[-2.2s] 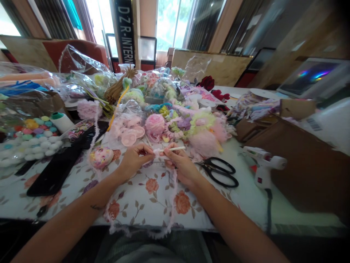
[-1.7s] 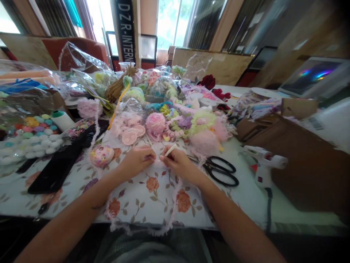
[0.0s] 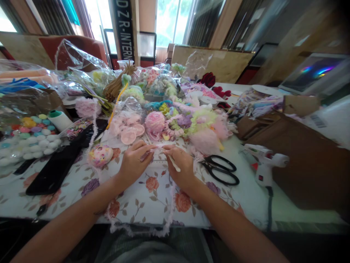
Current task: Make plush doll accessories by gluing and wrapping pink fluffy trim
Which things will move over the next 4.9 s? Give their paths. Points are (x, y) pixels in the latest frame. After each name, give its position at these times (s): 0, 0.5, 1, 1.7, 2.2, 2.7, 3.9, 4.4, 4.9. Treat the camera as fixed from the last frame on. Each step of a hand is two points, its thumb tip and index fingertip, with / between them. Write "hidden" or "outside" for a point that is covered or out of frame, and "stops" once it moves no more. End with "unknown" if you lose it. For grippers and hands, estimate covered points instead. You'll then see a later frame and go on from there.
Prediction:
thin white craft stem: (171, 160) (169, 168) (171, 169) (170, 151) (172, 154) (174, 150) (174, 160) (171, 175) (170, 173)
left hand: (153, 152)/(158, 147) (152, 146)/(150, 150) (155, 150)/(155, 152) (154, 150)/(152, 153) (155, 149)/(152, 152) (154, 149)/(156, 149) (144, 141)/(146, 150) (154, 151)/(156, 145) (155, 153)/(154, 146)
right hand: (168, 155)/(162, 156) (167, 160)/(159, 163) (166, 160)/(162, 166) (162, 150)/(166, 155) (159, 152)/(158, 152) (163, 149)/(163, 153) (162, 154)/(159, 155) (166, 164)/(156, 157) (166, 153)/(157, 150)

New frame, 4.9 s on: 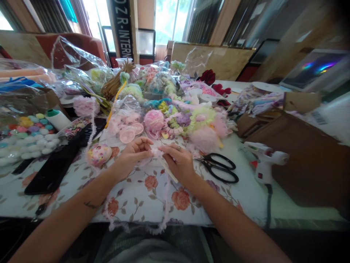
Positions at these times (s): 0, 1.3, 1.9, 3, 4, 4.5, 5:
thin white craft stem: (168, 171) (169, 170) (162, 172) (171, 171) (147, 128) (153, 133) (156, 140)
pink fluffy trim strand: (166, 202) (165, 201) (166, 201) (169, 202) (169, 194) (159, 192) (159, 195)
left hand: (153, 151)/(152, 144) (156, 153)/(155, 152) (158, 157)/(155, 153) (159, 157)/(160, 154) (136, 134)/(133, 134) (142, 138)/(141, 135) (146, 144)/(146, 142)
right hand: (165, 152)/(156, 149) (164, 152)/(158, 146) (157, 152)/(159, 154) (158, 151)/(160, 154) (161, 158)/(170, 168) (168, 143)/(169, 139) (155, 155)/(153, 146)

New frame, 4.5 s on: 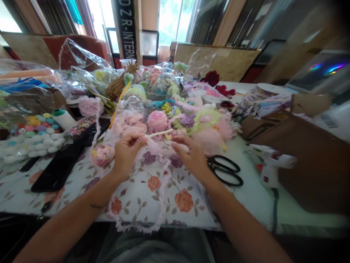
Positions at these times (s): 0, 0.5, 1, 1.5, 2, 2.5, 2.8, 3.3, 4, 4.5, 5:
thin white craft stem: (157, 134) (160, 140) (161, 145) (177, 179) (181, 173) (176, 158) (175, 155) (144, 125) (159, 135) (161, 141) (172, 164)
pink fluffy trim strand: (163, 193) (163, 196) (166, 199) (177, 205) (180, 204) (178, 201) (180, 200) (173, 153) (161, 160) (159, 161) (161, 164)
left hand: (146, 138)/(145, 136) (150, 144)/(150, 142) (153, 149)/(154, 149) (158, 164)/(158, 165) (158, 161)/(158, 160) (160, 157)/(156, 153) (158, 152)/(158, 150) (139, 133)/(136, 134) (150, 141)/(148, 140) (151, 144)/(150, 144) (157, 155)/(160, 157)
right hand: (172, 144)/(173, 140) (159, 155)/(157, 147) (165, 151)/(165, 154) (168, 156)/(173, 164) (165, 157)/(166, 162) (161, 159)/(163, 166) (162, 159)/(161, 171) (180, 156)/(174, 151) (160, 151)/(159, 148) (165, 153)/(160, 148) (170, 149)/(175, 156)

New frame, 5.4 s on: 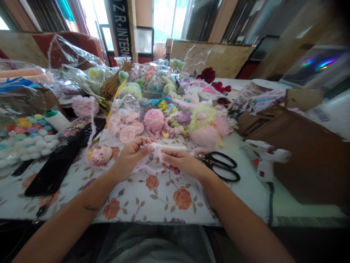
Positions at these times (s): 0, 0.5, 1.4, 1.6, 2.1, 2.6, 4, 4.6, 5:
thin white craft stem: (171, 148) (141, 122) (157, 138) (159, 140) (171, 158) (172, 160) (157, 138) (152, 134) (140, 126)
pink fluffy trim strand: (156, 162) (163, 150) (156, 157) (156, 157) (161, 161) (160, 165) (153, 159) (154, 155) (156, 153)
left hand: (152, 147)/(152, 145) (133, 133)/(130, 133) (148, 141)/(145, 140) (148, 143)/(147, 141) (156, 154)/(157, 153) (160, 158)/(158, 153) (148, 141)/(143, 143) (145, 138)/(141, 140) (136, 131)/(131, 134)
right hand: (161, 155)/(163, 164) (174, 139)/(172, 145) (158, 153)/(159, 147) (162, 149)/(162, 150) (168, 146)/(172, 152) (162, 153)/(164, 160) (155, 156)/(156, 157) (158, 149)/(161, 157) (164, 150)/(164, 163)

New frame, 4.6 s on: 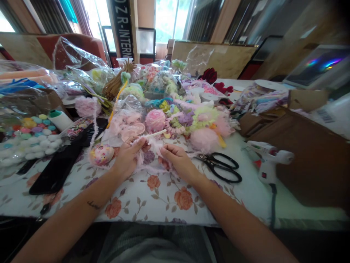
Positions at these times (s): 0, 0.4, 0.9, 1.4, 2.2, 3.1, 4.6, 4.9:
thin white craft stem: (154, 134) (142, 126) (159, 137) (154, 134) (158, 144) (152, 133) (173, 141) (166, 148)
left hand: (147, 138)/(142, 141) (138, 132)/(133, 134) (150, 141)/(144, 143) (144, 137)/(139, 140) (150, 145)/(147, 144) (142, 136)/(141, 137) (163, 161)/(161, 140) (157, 153)/(157, 147)
right hand: (159, 149)/(162, 157) (165, 151)/(165, 163) (156, 153)/(159, 145) (162, 151)/(158, 155) (163, 149)/(161, 152) (167, 166)/(165, 169) (168, 140)/(175, 149) (161, 145)/(165, 154)

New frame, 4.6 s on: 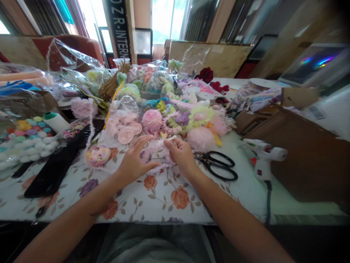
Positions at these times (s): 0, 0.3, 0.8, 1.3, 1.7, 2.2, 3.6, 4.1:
thin white craft stem: (168, 140) (162, 147) (143, 131) (143, 132) (148, 138) (156, 157) (152, 138) (140, 132)
pink fluffy trim strand: (157, 151) (154, 157) (151, 150) (153, 150) (151, 153) (156, 158) (151, 156) (158, 150)
left hand: (159, 160)/(156, 140) (153, 152)/(153, 147) (141, 139)/(138, 139) (141, 139)/(137, 141) (140, 145)/(142, 144) (148, 154)/(152, 158) (149, 145)/(146, 149) (141, 139)/(135, 142)
right hand: (164, 140)/(171, 148) (157, 145)/(161, 153) (160, 148)/(158, 152) (162, 151)/(155, 145) (160, 156)/(153, 153) (162, 145)/(164, 148) (150, 158)/(151, 141) (175, 151)/(176, 162)

